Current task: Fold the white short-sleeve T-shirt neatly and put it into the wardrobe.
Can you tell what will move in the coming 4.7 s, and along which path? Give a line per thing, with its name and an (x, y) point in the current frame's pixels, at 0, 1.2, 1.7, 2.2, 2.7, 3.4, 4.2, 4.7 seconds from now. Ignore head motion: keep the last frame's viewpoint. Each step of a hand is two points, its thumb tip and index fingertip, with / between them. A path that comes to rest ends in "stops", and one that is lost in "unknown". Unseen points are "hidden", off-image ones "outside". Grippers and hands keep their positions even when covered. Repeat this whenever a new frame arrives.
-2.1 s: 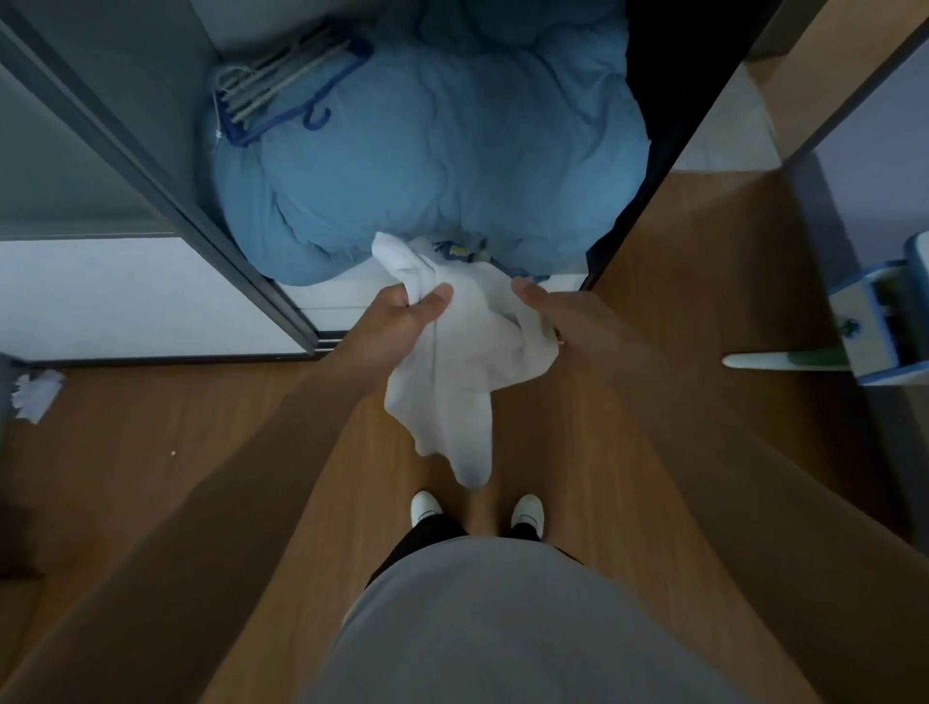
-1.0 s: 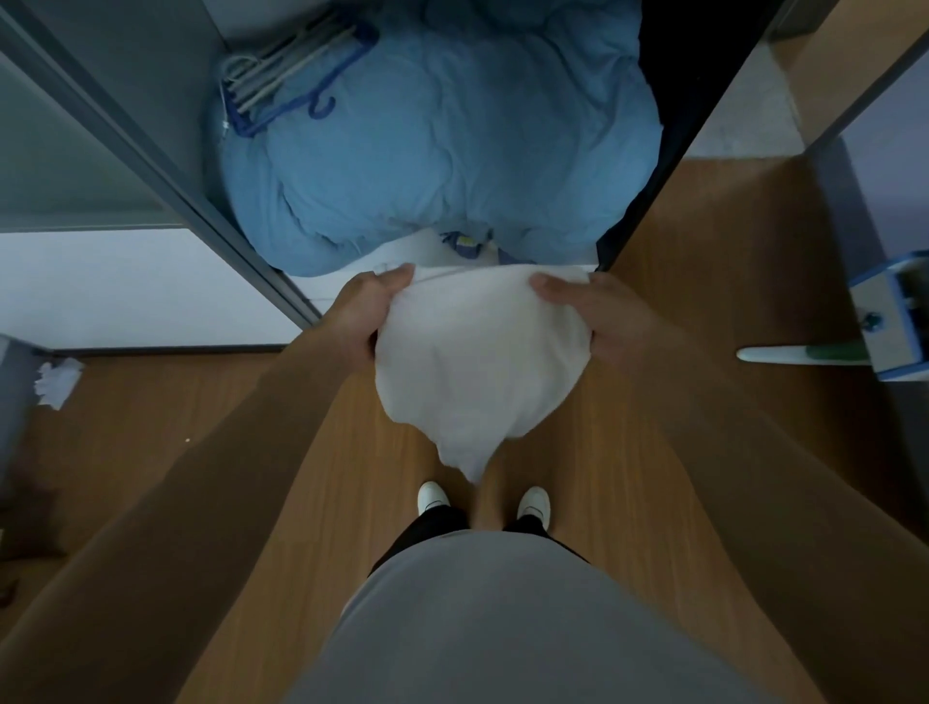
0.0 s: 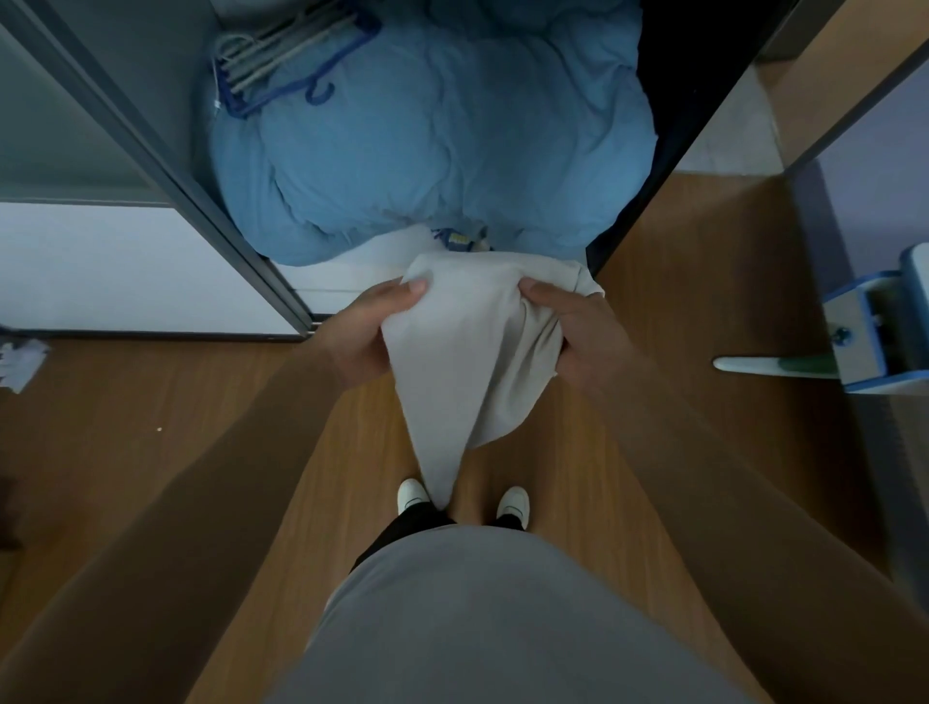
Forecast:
white T-shirt: (476, 345) (499, 332) (490, 321) (461, 306) (482, 304) (455, 286) (451, 249) (368, 232)
left hand: (426, 281)/(447, 287) (434, 291)/(452, 263) (409, 243)/(416, 261) (378, 218)/(388, 239) (371, 167)/(399, 192) (398, 166)/(423, 195) (360, 233)/(373, 217) (289, 218)/(282, 141)
right hand: (513, 288)/(513, 280) (518, 300)/(518, 292) (572, 251)/(597, 249) (549, 296)/(553, 308) (574, 182)/(549, 196) (526, 240)/(516, 230) (540, 204)/(531, 215) (455, 205)/(449, 155)

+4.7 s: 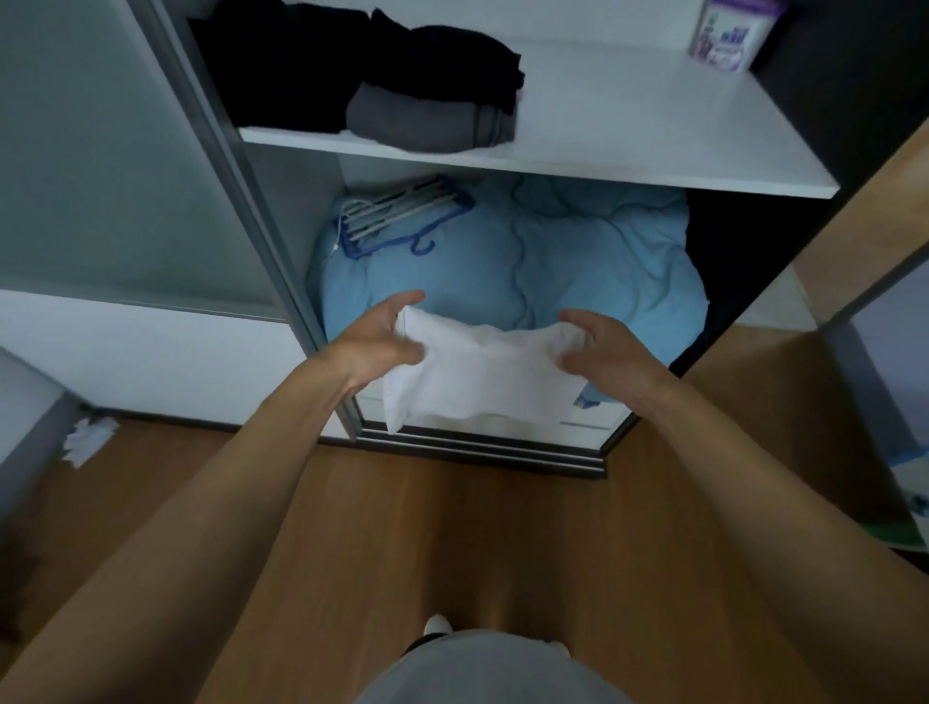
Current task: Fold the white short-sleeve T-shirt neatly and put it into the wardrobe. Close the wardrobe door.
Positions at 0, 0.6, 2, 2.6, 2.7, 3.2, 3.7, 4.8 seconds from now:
white T-shirt: (482, 370) (437, 257) (418, 24) (439, 15) (441, 18) (438, 29) (465, 30) outside
folded black clothes pile: (283, 70) (283, 70) (283, 70) (283, 70) (283, 70) (270, 70) (295, 53) outside
folded grey and black clothes stack: (438, 94) (438, 94) (438, 94) (438, 94) (438, 94) (411, 104) (439, 101) (430, 34)
left hand: (423, 355)/(426, 297) (360, 236)/(363, 218) outside outside outside (312, 34)/(300, 27) (348, 31)/(341, 35) (361, 31)/(363, 8)
right hand: (559, 356)/(554, 315) (550, 202)/(532, 203) (504, 44)/(504, 55) outside (520, 10)/(521, 8) (399, 26)/(411, 22) (435, 29)/(442, 17) (443, 10)/(443, 18)

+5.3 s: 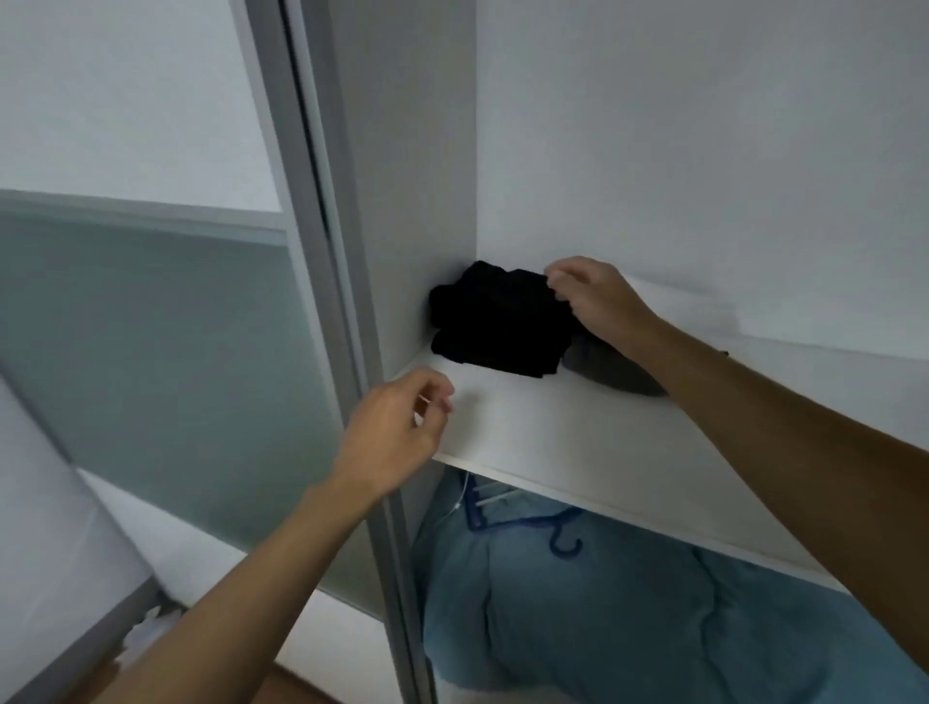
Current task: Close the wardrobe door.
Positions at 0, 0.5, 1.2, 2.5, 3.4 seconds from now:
sliding wardrobe door with frosted glass panel: (353, 319) (349, 349) (368, 347) (872, 483) outside
left hand: (437, 403)/(451, 397) (367, 423)/(365, 398) (435, 409)/(415, 400) outside outside
right hand: (552, 276)/(540, 279) (358, 275)/(339, 274) (432, 322)/(411, 293) outside outside

